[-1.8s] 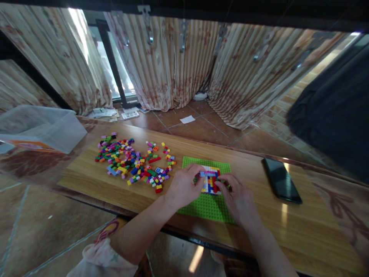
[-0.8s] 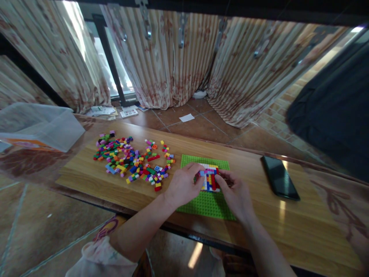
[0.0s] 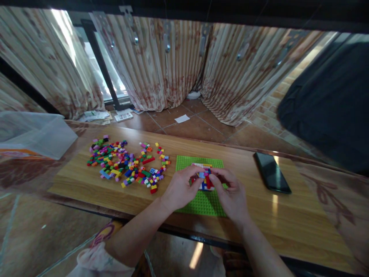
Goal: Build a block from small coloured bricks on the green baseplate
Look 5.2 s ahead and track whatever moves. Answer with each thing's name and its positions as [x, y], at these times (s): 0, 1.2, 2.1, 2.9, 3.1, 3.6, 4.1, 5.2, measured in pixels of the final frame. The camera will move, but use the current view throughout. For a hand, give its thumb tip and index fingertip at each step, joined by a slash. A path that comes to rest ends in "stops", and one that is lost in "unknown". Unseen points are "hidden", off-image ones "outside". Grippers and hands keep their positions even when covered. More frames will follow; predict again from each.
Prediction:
light blue brick: [201, 175] [196, 170] [185, 163] [158, 163] stops
light purple brick: hidden hidden hidden hidden hidden [160, 175] [210, 185] [213, 184]
left hand: [202, 178]/[207, 173] [197, 174]/[200, 170] [185, 166]/[188, 161] [146, 163]/[155, 158] [156, 173]/[164, 172] [161, 176]/[162, 178] [213, 190]/[212, 185] [207, 186]/[210, 183]
right hand: [211, 175]/[209, 171] [211, 182]/[213, 182] [220, 175]/[222, 178] [219, 175]/[221, 177] [218, 175]/[221, 178] [218, 173]/[219, 177] [213, 183]/[212, 195] [213, 182]/[213, 189]

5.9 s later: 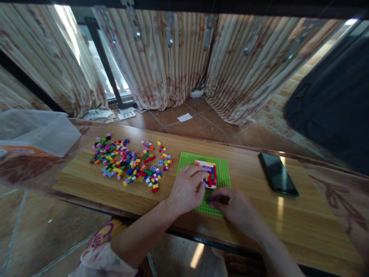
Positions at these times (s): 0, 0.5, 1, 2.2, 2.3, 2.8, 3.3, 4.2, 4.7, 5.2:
light purple brick: [210, 202] [221, 188] [216, 185] stops
left hand: [204, 183]/[210, 179] [207, 184]/[212, 181] [210, 188]/[214, 188] [214, 188]/[214, 190] [214, 188]/[214, 190] [215, 188]/[214, 189] [213, 187]/[214, 189] [178, 159]/[183, 159] [160, 156]/[164, 157] [161, 165]/[167, 163]
right hand: [211, 203]/[210, 201] [219, 188]/[216, 192] [215, 182]/[215, 188] [215, 184]/[216, 190] [216, 184]/[216, 190] [215, 183]/[216, 189] [214, 183]/[215, 186] [219, 179]/[219, 186] stops

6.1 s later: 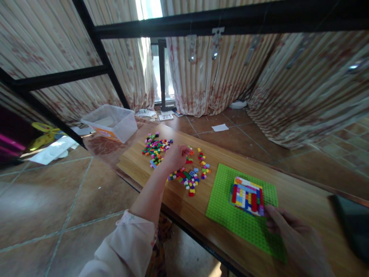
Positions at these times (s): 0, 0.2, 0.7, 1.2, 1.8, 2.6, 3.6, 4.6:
magenta brick: hidden hidden hidden hidden hidden hidden [184, 148] [267, 200]
left hand: [183, 155]/[191, 155] [181, 157]/[188, 156] [182, 164]/[187, 161] [182, 164]/[185, 166] [185, 165]/[188, 166] [186, 173]/[190, 171] [185, 150]/[184, 150] [271, 200]/[273, 200]
right hand: [265, 207]/[264, 213] [265, 208]/[264, 213] [264, 208]/[264, 216] [265, 208]/[262, 214] [264, 208]/[261, 214] [263, 208]/[259, 213] [263, 208]/[259, 213] [271, 214]/[273, 199]

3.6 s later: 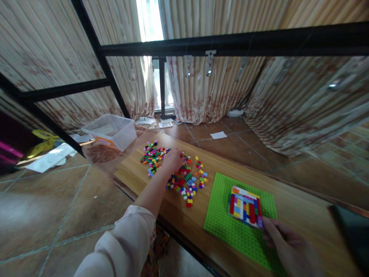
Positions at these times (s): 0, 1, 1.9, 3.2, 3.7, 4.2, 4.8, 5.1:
green baseplate with brick block: [243, 219] [243, 219] [243, 219] [243, 219] [243, 219] [243, 219] [243, 219] [240, 210]
magenta brick: [182, 156] [264, 211] [257, 215] [260, 217] [260, 217] [259, 216] [259, 216] [257, 213]
left hand: [183, 158]/[183, 159] [268, 211]/[271, 212] [245, 216]/[249, 216] [251, 231]/[255, 218] [251, 231]/[256, 217] [248, 229]/[256, 217] [240, 214]/[247, 200] [216, 181]/[218, 174]
right hand: [263, 220]/[259, 225] [270, 226]/[271, 211] [256, 221]/[255, 212] [259, 220]/[254, 213] [259, 219]/[252, 212] [260, 224]/[256, 210] [258, 222]/[259, 206] [246, 210]/[255, 198]

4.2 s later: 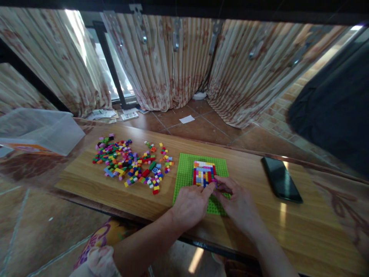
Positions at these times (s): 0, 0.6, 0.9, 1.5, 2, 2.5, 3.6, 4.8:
green baseplate with brick block: [203, 184] [203, 184] [201, 183] [210, 190] [210, 189] [211, 187] hidden hidden
left hand: [208, 196]/[214, 185] [200, 186]/[205, 173] [178, 163]/[180, 157] [145, 164]/[152, 162] [139, 159]/[146, 159] [143, 165]/[148, 161] [128, 155]/[132, 153] [119, 165]/[123, 162]
right hand: [216, 189]/[213, 179] [214, 188]/[215, 175] [205, 182]/[212, 170] [223, 181]/[220, 170] stops

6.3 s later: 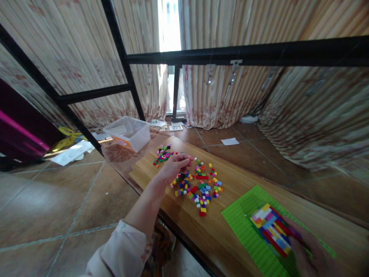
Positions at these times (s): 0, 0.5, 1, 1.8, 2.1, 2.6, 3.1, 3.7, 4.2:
green baseplate with brick block: [270, 234] [270, 234] [271, 236] [275, 239] [279, 241] [284, 242] stops
small pale yellow brick: hidden hidden hidden [213, 164] [252, 209] [269, 215] stops
left hand: [193, 161]/[191, 162] [196, 180]/[200, 183] [206, 162]/[210, 161] [214, 164]/[215, 166] [251, 207]/[256, 211] [269, 220]/[272, 221] [263, 217]/[275, 224] [264, 218]/[272, 218] [265, 219]/[272, 222]
right hand: [290, 239]/[283, 222] [291, 239]/[282, 222] [289, 235]/[279, 218] [289, 234]/[278, 216] stops

